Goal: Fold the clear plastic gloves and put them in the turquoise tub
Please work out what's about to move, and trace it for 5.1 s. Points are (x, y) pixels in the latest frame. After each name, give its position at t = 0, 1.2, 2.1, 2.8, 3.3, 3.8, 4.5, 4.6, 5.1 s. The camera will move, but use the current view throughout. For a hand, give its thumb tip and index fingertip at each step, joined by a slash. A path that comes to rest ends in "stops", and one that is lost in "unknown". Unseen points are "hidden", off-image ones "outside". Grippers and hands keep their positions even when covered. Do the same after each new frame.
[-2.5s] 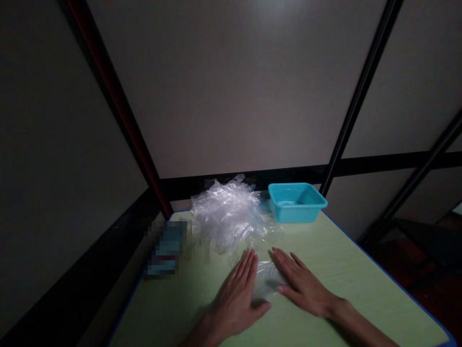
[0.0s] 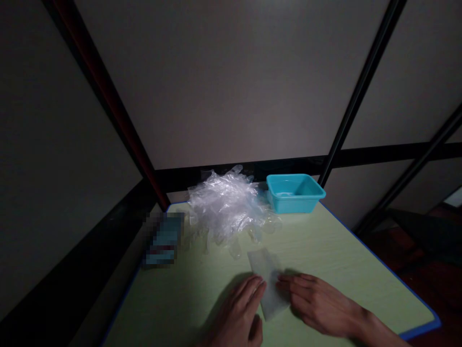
clear plastic glove: (268, 282) (265, 262) (261, 266) (265, 269) (264, 273) (266, 264) (264, 260) (264, 259) (270, 254)
left hand: (249, 324)/(268, 286) (253, 274)/(252, 253) (253, 273)/(247, 244) (258, 289)/(266, 259) (260, 298)/(265, 263) (254, 293)/(260, 254) (256, 264)/(257, 269) (258, 262)/(253, 271) (267, 250)/(263, 253)
right hand: (296, 307)/(283, 304) (275, 260)/(272, 246) unknown

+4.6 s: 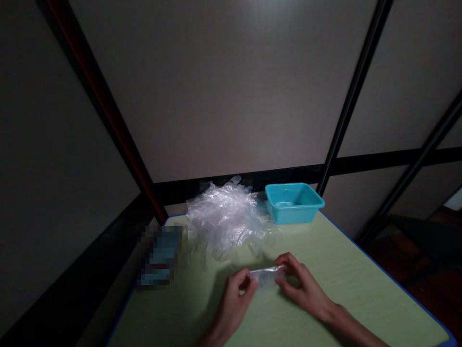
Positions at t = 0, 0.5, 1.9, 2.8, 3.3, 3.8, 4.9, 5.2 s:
clear plastic glove: (266, 276) (272, 270) (289, 210) (286, 210) (294, 212) (301, 214) hidden hidden
left hand: (260, 279)/(255, 289) (268, 266)/(265, 268) (279, 217)/(273, 219) (278, 217)/(273, 219) (278, 215)/(273, 217) (279, 213)/(273, 215) (246, 266)/(249, 271) (247, 269)/(247, 275)
right hand: (277, 277)/(278, 271) (280, 265)/(277, 259) (292, 204)/(284, 205) (284, 206)/(278, 205) unknown

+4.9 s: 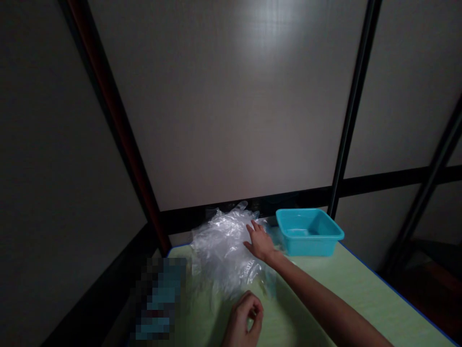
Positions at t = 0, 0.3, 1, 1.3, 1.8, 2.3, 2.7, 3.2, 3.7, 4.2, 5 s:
clear plastic glove: hidden (235, 232) (291, 305) (289, 320) (274, 331) (288, 344) (285, 340) outside outside outside (310, 265)
left hand: (260, 312)/(264, 320) (261, 315)/(261, 324) (263, 306)/(258, 296) (259, 301)/(255, 308) (261, 312)/(256, 312) (262, 334)/(256, 325) outside/(287, 335) outside outside/(292, 320) (253, 328)/(260, 302) (273, 255)/(275, 246)
right hand: (243, 241)/(245, 227) (242, 213)/(242, 212) (304, 278)/(300, 275) (307, 285)/(307, 276) outside/(267, 327) (347, 325)/(329, 310) outside (328, 312)/(311, 297) (302, 319)/(291, 286) (307, 284)/(300, 265) (329, 221)/(334, 221)

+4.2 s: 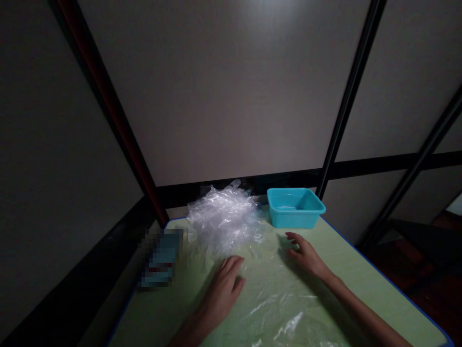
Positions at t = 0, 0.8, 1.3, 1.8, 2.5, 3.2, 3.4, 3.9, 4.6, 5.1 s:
clear plastic glove: (278, 304) (289, 231) (273, 259) (273, 293) (290, 305) (290, 308) (290, 302) (291, 304) (286, 306) (279, 302)
left hand: (239, 280)/(246, 263) (259, 226)/(262, 218) (232, 275)/(248, 275) (249, 327)/(257, 315) (270, 337)/(279, 289) (266, 321)/(270, 280) (267, 322)/(270, 276) (249, 290)/(256, 259) (274, 308)/(271, 266) (254, 311)/(253, 270)
right hand: (287, 250)/(283, 235) (308, 192)/(313, 193) (319, 302)/(311, 314) (304, 314)/(292, 302) (310, 260)/(296, 246) (295, 269)/(293, 246) (288, 248)/(285, 236) (286, 247)/(279, 245) (274, 300)/(266, 263) (290, 295)/(283, 258)

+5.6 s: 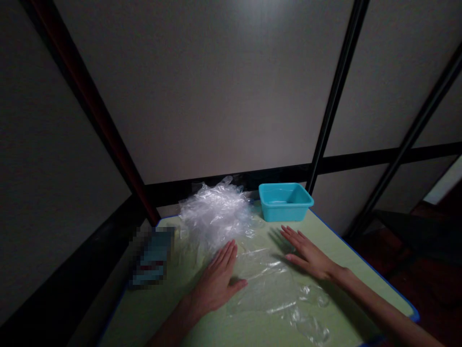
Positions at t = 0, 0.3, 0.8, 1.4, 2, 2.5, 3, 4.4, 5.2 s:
clear plastic glove: (271, 282) (280, 281) (278, 282) (273, 277) (276, 278) (271, 291) (284, 292) (285, 281) (286, 263)
left hand: (242, 282)/(238, 247) (264, 314)/(275, 277) (271, 338)/(285, 304) outside/(302, 316) (269, 335)/(284, 305) (270, 340)/(278, 332) (281, 302)/(290, 269) (261, 261)/(282, 285) (272, 255)/(276, 264)
right hand: (285, 257)/(279, 233) (322, 338)/(313, 330) (301, 284)/(293, 282) (289, 266)/(292, 270) (292, 258)/(292, 262) (295, 269)/(276, 252) (298, 261)/(282, 246) unknown

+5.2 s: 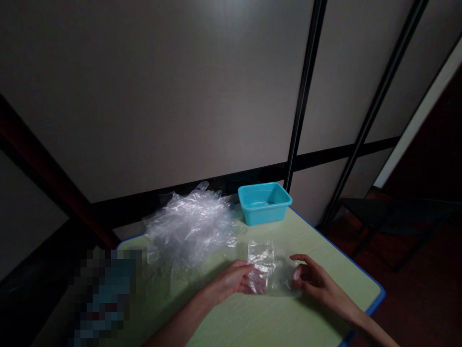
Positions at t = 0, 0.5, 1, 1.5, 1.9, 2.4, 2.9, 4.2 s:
clear plastic glove: (271, 270) (269, 270) (269, 270) (270, 272) (270, 269) (269, 267) (272, 271) (268, 286)
left hand: (256, 264)/(261, 273) (254, 263)/(253, 267) (247, 274)/(244, 251) (261, 321)/(269, 277) (269, 289)/(271, 256) (269, 285)/(266, 251) (247, 303)/(261, 279) (268, 237)/(267, 232)
right hand: (296, 277)/(290, 261) (291, 271)/(288, 257) (294, 283)/(288, 261) (281, 328)/(277, 276) (274, 275)/(272, 250) (272, 275)/(273, 247) (298, 293)/(300, 305) (296, 288)/(302, 281)

